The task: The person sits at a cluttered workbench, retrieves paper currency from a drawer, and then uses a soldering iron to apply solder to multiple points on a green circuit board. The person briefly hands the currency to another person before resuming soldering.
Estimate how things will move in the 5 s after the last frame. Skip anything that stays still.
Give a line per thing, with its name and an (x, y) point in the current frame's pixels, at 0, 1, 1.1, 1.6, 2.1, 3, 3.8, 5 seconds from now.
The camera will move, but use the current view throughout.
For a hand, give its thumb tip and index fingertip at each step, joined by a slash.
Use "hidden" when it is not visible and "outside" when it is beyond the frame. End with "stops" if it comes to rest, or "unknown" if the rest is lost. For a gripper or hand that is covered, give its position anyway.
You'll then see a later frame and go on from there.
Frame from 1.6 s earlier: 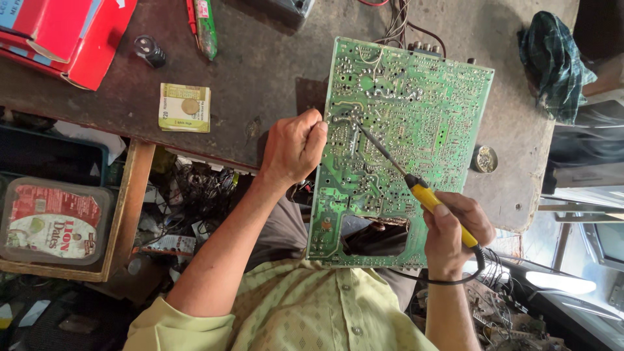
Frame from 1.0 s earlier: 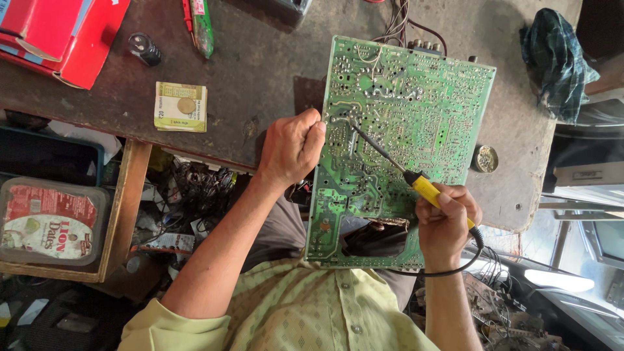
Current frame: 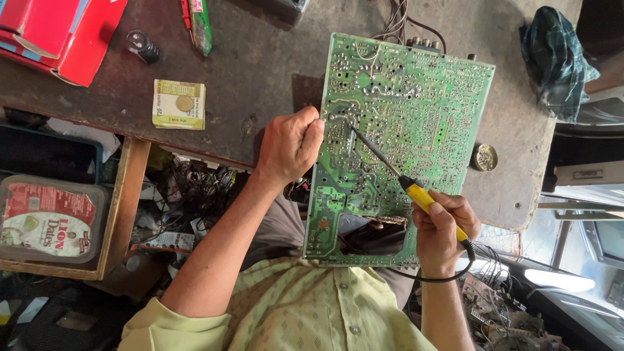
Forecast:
yellow soldering iron: (415, 192) (415, 190) (415, 190) (415, 190) (415, 190) (414, 193) (414, 190) (435, 169)
right hand: (439, 205)/(435, 199) (438, 203)/(433, 196) (438, 203)/(433, 196) (438, 201)/(433, 196) (437, 202)/(432, 195) (436, 204)/(433, 197) (437, 202)/(432, 195) (458, 182)/(455, 174)

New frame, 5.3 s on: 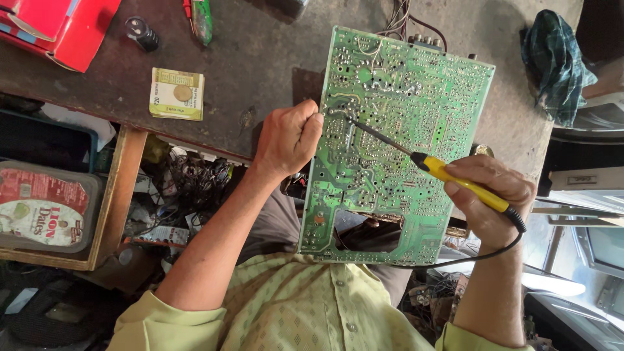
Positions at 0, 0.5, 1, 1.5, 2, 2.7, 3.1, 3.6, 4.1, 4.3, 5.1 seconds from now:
yellow soldering iron: (434, 166) (417, 181) (418, 178) (417, 179) (419, 188) (413, 185) (414, 185) (413, 185) (412, 187) (444, 196) (472, 231)
right hand: (448, 184)/(452, 174) (438, 197)/(436, 186) (443, 188)/(433, 179) (442, 191)/(435, 181) (441, 203)/(438, 189) (435, 198)/(429, 186) (436, 198)/(430, 186) (437, 198)/(431, 186) (433, 202)/(428, 190) (468, 209)/(466, 203) (487, 242)/(483, 234)

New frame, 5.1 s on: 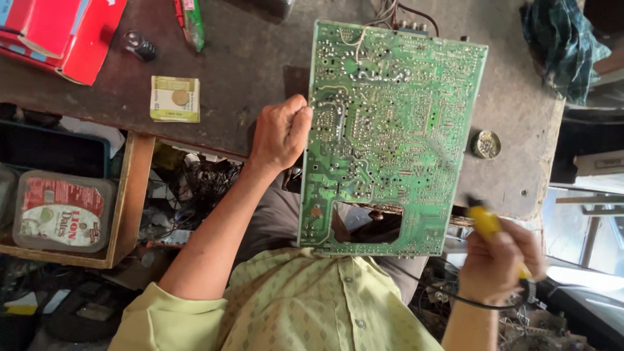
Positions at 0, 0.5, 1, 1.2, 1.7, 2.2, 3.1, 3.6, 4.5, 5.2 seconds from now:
yellow soldering iron: (483, 218) (415, 193) (417, 197) (416, 195) (415, 195) (419, 192) (420, 192) (416, 193) (502, 214) (472, 308)
left hand: (307, 106)/(298, 122) (312, 107)/(304, 125) (313, 106)/(305, 124) (313, 107)/(304, 126) (313, 106)/(305, 125) (313, 106)/(305, 127) (312, 107)/(304, 125) (312, 106)/(303, 125) (312, 101)/(305, 116) (249, 98)/(247, 115)
right hand: (499, 229)/(494, 220) (440, 206)/(435, 196) (431, 210)/(434, 202) (433, 208)/(434, 201) (432, 209)/(432, 199) (442, 204)/(438, 198) (440, 205)/(438, 196) (439, 205)/(436, 198) (508, 246)/(511, 240) (455, 298)/(470, 300)

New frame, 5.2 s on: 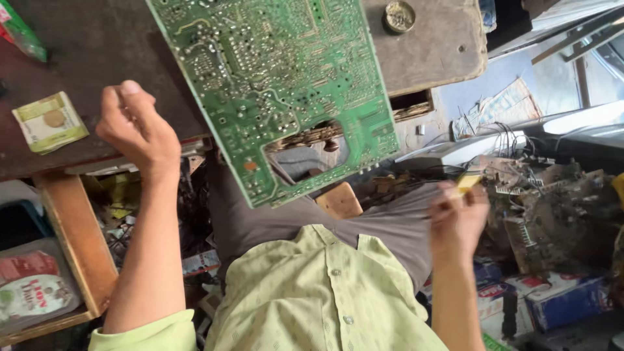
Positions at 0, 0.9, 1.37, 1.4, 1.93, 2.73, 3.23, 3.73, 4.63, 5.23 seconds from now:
folded banknotes with coin: (50, 122) (50, 122) (79, 108) (80, 107) (355, 123) (620, 33) outside outside outside outside
left hand: (125, 76)/(144, 99) (39, 89)/(18, 89) (90, 115)/(72, 66) (90, 115)/(73, 68) (341, 129)/(327, 122) (602, 41)/(594, 35) outside outside outside outside
right hand: (448, 181)/(464, 176) (305, 135)/(310, 123) (387, 192)/(377, 180) (384, 192)/(374, 179) (374, 138)/(370, 122) outside outside outside outside outside

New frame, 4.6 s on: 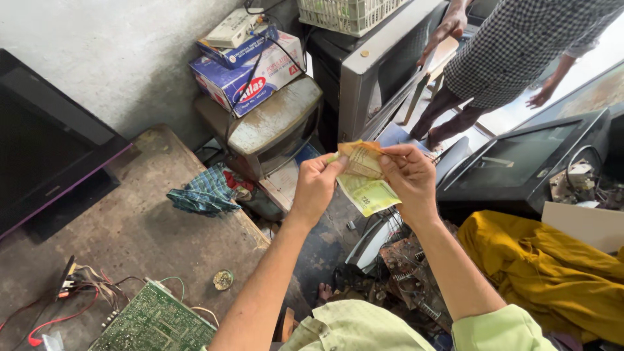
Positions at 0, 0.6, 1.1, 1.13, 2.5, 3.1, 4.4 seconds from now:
folded banknotes with coin: (367, 177) (373, 185) (399, 179) (399, 179) (389, 181) (391, 173) (475, 96)
left hand: (345, 156)/(358, 163) (349, 163)/(350, 166) (332, 165)/(334, 156) (333, 164)/(334, 156) (387, 173)/(384, 171) (374, 162)/(367, 153) (260, 267)/(252, 262)
right hand: (383, 157)/(383, 149) (384, 180)/(379, 175) (407, 178)/(404, 173) (408, 177)/(404, 173) (393, 178)/(388, 171) (392, 174)/(389, 164) (472, 82)/(474, 82)

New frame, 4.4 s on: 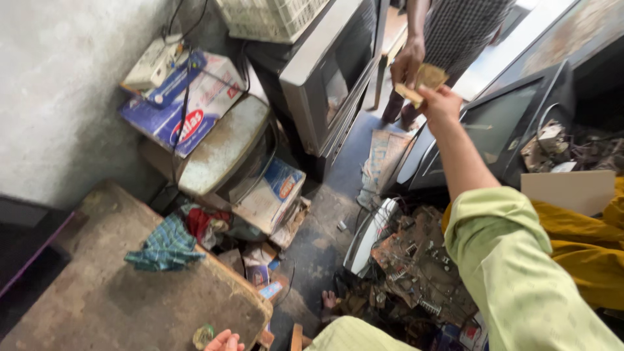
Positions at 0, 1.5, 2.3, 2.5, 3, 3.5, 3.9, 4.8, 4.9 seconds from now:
yellow soldering iron: hidden hidden hidden hidden hidden hidden outside (237, 340) (245, 350)
left hand: (240, 312)/(232, 306) outside outside outside outside outside outside outside outside
right hand: (415, 71)/(418, 69) outside/(341, 342) outside outside outside outside outside/(303, 347) (243, 343)/(245, 331) outside/(258, 344)

